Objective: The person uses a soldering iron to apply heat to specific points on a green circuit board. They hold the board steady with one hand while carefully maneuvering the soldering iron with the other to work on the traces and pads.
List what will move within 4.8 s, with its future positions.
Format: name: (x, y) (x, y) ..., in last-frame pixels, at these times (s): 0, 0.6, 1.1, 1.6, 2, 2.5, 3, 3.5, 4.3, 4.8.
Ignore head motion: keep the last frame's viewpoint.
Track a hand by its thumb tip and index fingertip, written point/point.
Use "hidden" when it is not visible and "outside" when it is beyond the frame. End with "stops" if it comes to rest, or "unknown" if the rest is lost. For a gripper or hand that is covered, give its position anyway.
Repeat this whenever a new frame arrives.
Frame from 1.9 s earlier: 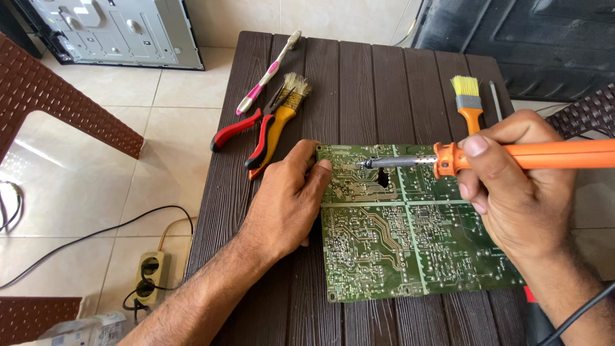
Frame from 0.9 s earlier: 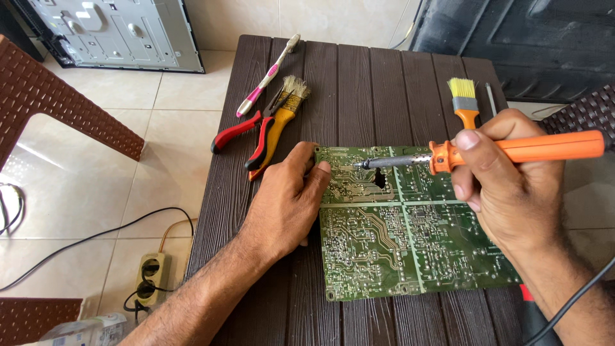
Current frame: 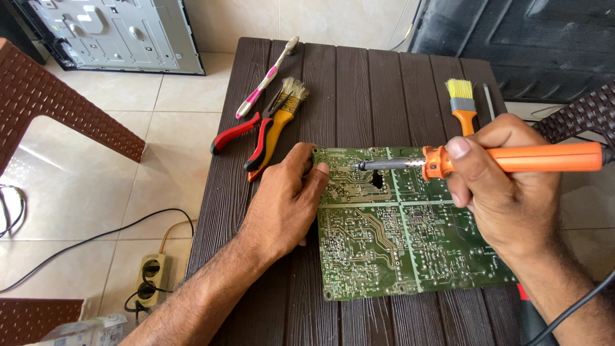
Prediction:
orange soldering iron: (479, 161) (479, 167) (477, 177) (462, 216) (480, 211) (478, 229) (468, 232) (442, 245) (439, 249) (445, 241)
left hand: (323, 165)/(315, 177) (324, 166)/(315, 177) (324, 166)/(310, 180) (321, 163)/(315, 177) (324, 164)/(326, 157) (323, 163)/(329, 156) (325, 162)/(328, 159) (324, 161)/(327, 158) (322, 162)/(324, 164) (321, 164)/(325, 166)
right hand: (458, 141)/(474, 164) (453, 147)/(473, 173) (449, 158)/(458, 174) (426, 187)/(433, 191) (447, 191)/(463, 184) (446, 211)/(457, 207) (431, 208)/(440, 210) (415, 215)/(421, 224) (405, 223)/(415, 231) (409, 214)/(417, 222)

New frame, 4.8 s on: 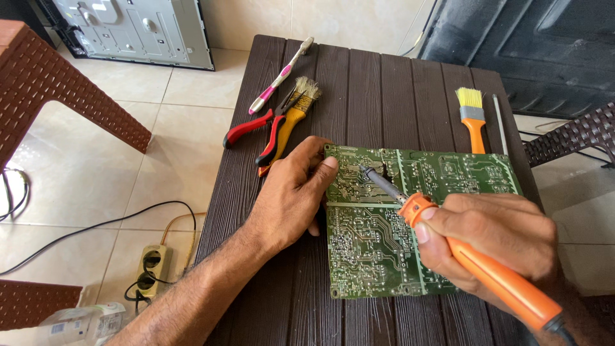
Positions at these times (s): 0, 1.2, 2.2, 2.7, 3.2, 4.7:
orange soldering iron: (456, 244) (511, 154) (555, 159) (522, 203) (512, 219) (494, 220)
green circuit board: (420, 221) (394, 222) (397, 222) (414, 234) stops
left hand: (334, 163)/(336, 166) (304, 162)/(299, 166) (315, 254)/(303, 253) (332, 267)/(337, 237) (339, 274)/(339, 239) (339, 273)/(345, 229)
right hand: (421, 216)/(430, 224) (498, 141)/(511, 140) (530, 171)/(550, 150) (515, 200)/(499, 192) (503, 223)/(486, 211) (466, 217)/(460, 211)

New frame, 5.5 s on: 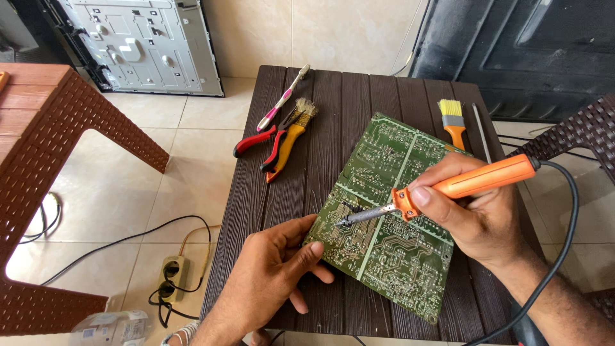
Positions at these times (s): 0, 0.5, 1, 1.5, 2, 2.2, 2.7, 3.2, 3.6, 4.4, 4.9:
orange soldering iron: (439, 192) (439, 196) (438, 204) (438, 197) (437, 201) (436, 198) (435, 198) (448, 182) (444, 187) (439, 189) (437, 192)
left hand: (324, 247)/(331, 218) (323, 247)/(332, 219) (322, 250)/(332, 222) (320, 248)/(329, 220) (322, 249)/(330, 220) (321, 248)/(332, 223) (322, 249)/(332, 221) (320, 233)/(328, 206) (318, 225)/(323, 198) (319, 224)/(325, 206) (320, 228)/(333, 207)
right hand: (418, 191)/(417, 192) (416, 193)/(416, 195) (415, 204)/(415, 200) (409, 194)/(410, 194) (408, 202)/(410, 201) (408, 196)/(412, 198) (407, 196)/(409, 201) (439, 178)/(435, 177) (429, 184)/(423, 181) (427, 187)/(420, 183) (416, 190)/(415, 188)

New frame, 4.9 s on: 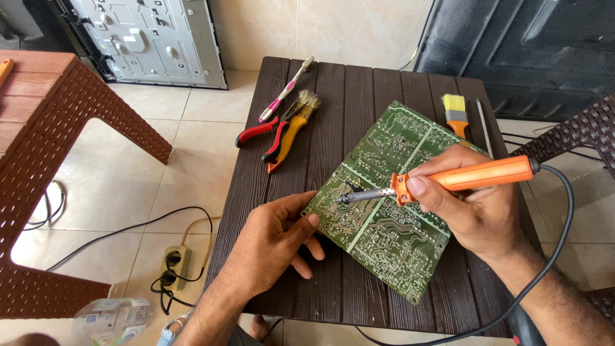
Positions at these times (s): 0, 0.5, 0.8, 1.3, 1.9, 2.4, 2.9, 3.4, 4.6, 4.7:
orange soldering iron: (436, 184) (436, 178) (434, 182) (435, 178) (452, 181) (443, 186) (438, 181) (437, 190) (436, 176) (435, 176)
right hand: (416, 181)/(415, 179) (410, 174)/(412, 179) (412, 178)/(411, 181) (413, 174)/(413, 180) (432, 177)/(434, 173) (425, 183)/(426, 180) (415, 176)/(417, 182) (410, 186)/(413, 185) (405, 172)/(410, 176) (406, 171)/(410, 177)

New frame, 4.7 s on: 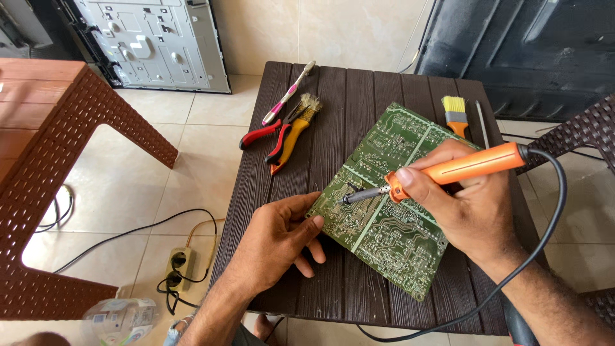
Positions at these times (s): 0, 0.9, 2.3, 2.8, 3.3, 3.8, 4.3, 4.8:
orange soldering iron: (432, 177) (432, 175) (429, 182) (428, 191) (428, 192) (427, 207) (459, 188) (445, 190)
right hand: (404, 172)/(408, 177) (405, 171)/(409, 177) (399, 178)/(405, 183) (398, 188)/(401, 189) (394, 187)/(402, 191) (390, 212)/(397, 204) (434, 183)/(437, 182) (418, 189)/(423, 191)

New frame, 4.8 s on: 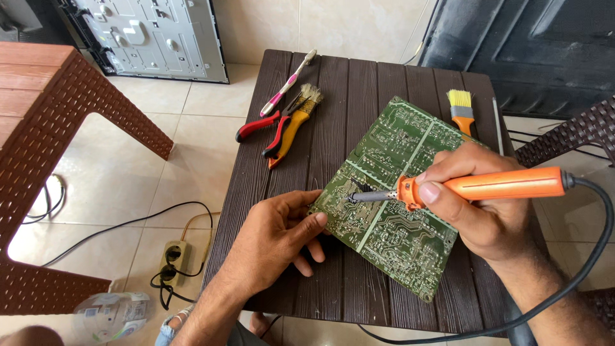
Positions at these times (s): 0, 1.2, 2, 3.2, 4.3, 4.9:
orange soldering iron: (455, 189) (451, 178) (445, 174) (440, 163) (433, 218) (455, 165)
right hand: (425, 188)/(430, 190) (431, 175)/(434, 178) (416, 167)/(421, 180) (411, 153)/(420, 170) (386, 212)/(399, 207) (433, 157)/(434, 167)

